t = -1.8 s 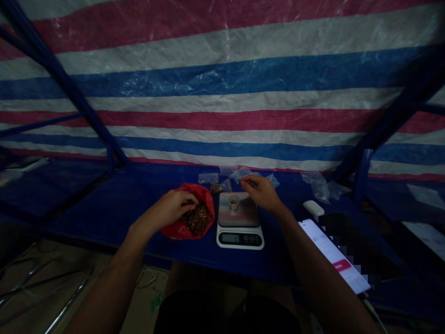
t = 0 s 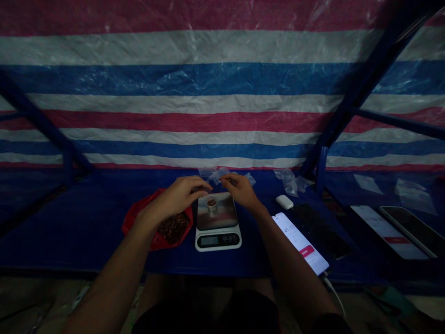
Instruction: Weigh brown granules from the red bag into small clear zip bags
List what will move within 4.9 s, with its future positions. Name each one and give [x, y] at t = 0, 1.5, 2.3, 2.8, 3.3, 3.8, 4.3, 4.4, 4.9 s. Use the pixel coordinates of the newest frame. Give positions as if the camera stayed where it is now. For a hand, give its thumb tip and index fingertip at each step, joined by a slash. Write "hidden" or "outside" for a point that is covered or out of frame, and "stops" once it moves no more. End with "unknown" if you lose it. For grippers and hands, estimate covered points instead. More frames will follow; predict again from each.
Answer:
left hand: [206, 193]/[212, 194] [212, 202]/[217, 205] [178, 215]/[182, 215] [172, 220]/[177, 219] [208, 200]/[214, 201] [210, 201]/[219, 200] [195, 197]/[201, 198] [180, 207]/[185, 209] [175, 220]/[179, 221]

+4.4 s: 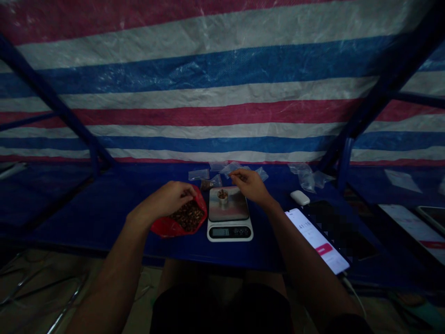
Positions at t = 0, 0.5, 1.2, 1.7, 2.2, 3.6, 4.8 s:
left hand: [193, 197]/[198, 199] [188, 209]/[192, 210] [222, 188]/[228, 191] [224, 190]/[231, 192] [218, 188]/[226, 189] [190, 207]/[192, 207] [215, 191]/[219, 192]
right hand: [231, 177]/[227, 178] [230, 178]/[226, 179] [231, 178]/[226, 178] [231, 178]/[226, 178] [230, 189]/[227, 190] [229, 181]/[230, 187] [228, 180]/[230, 189]

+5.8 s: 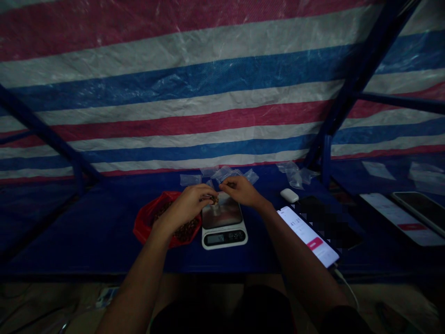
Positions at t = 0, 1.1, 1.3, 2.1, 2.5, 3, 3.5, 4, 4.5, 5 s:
small clear measuring cup: [215, 204] [215, 204] [215, 204] [215, 204] [215, 204] [215, 204] [214, 202] [220, 197] [218, 194] hidden
small clear zip bag with brown granules: hidden hidden hidden [207, 184] [197, 179] [166, 178] [195, 204] [202, 204] [204, 201] [204, 200]
left hand: [214, 198]/[221, 199] [217, 205]/[218, 188] [207, 189]/[209, 180] [210, 193]/[214, 186] [203, 182]/[202, 176] [159, 171]/[156, 159] [203, 208]/[195, 184] [212, 209]/[201, 183] [213, 207]/[203, 183] [209, 203]/[199, 183]
right hand: [219, 186]/[222, 193] [220, 185]/[222, 193] [222, 181]/[222, 188] [229, 174]/[229, 178] [226, 176]/[226, 180] [225, 191]/[219, 189] [216, 209]/[214, 199] [214, 207]/[208, 196] [211, 202]/[204, 190] [205, 199]/[202, 185]

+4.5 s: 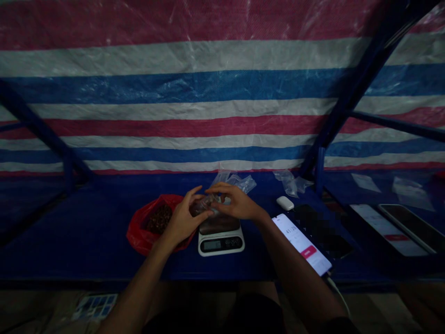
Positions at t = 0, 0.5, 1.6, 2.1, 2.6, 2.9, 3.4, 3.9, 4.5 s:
left hand: [211, 212]/[202, 188] [208, 208]/[199, 187] [204, 190]/[209, 190] [202, 194]/[205, 193] [203, 196]/[207, 194] [197, 193]/[197, 195] [200, 195]/[202, 196] [201, 197]/[201, 198] [204, 192]/[204, 194]
right hand: [211, 207]/[204, 195] [204, 204]/[202, 190] [210, 195]/[210, 195] [210, 192]/[211, 196] [206, 195]/[208, 198] [207, 195]/[208, 197] [206, 198]/[208, 200] [205, 200]/[205, 200] [209, 195]/[208, 197]

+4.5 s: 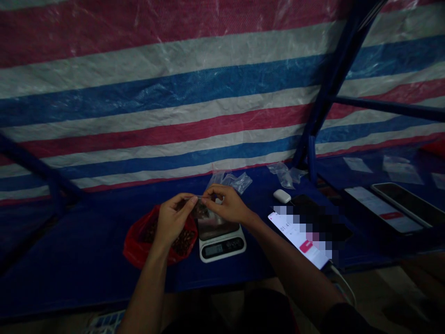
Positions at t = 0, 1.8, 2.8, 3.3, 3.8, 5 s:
small clear zip bag with brown granules: [203, 209] [194, 190] stops
left hand: [198, 198]/[198, 199] [143, 244]/[132, 236] unknown
right hand: [203, 201]/[203, 202] [182, 227]/[185, 219] [167, 244]/[167, 229] [164, 223]/[164, 224] [170, 217]/[167, 217] [219, 199]/[221, 206]

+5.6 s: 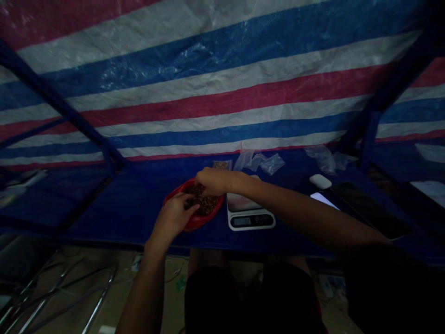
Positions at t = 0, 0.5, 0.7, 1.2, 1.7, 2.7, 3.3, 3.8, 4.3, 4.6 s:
left hand: [198, 204]/[195, 197] [205, 201]/[205, 195] [204, 200]/[205, 197] [205, 203]/[205, 199] [201, 201]/[203, 199] [243, 179]/[247, 181] [254, 181]/[260, 180] [208, 204]/[210, 195] [206, 195]/[211, 193] [204, 194]/[208, 193]
right hand: [205, 192]/[203, 193] [265, 206]/[258, 205] [277, 227]/[269, 219] [272, 228]/[266, 220] [258, 157]/[255, 163] [266, 151]/[259, 163] [266, 152]/[260, 164] stops

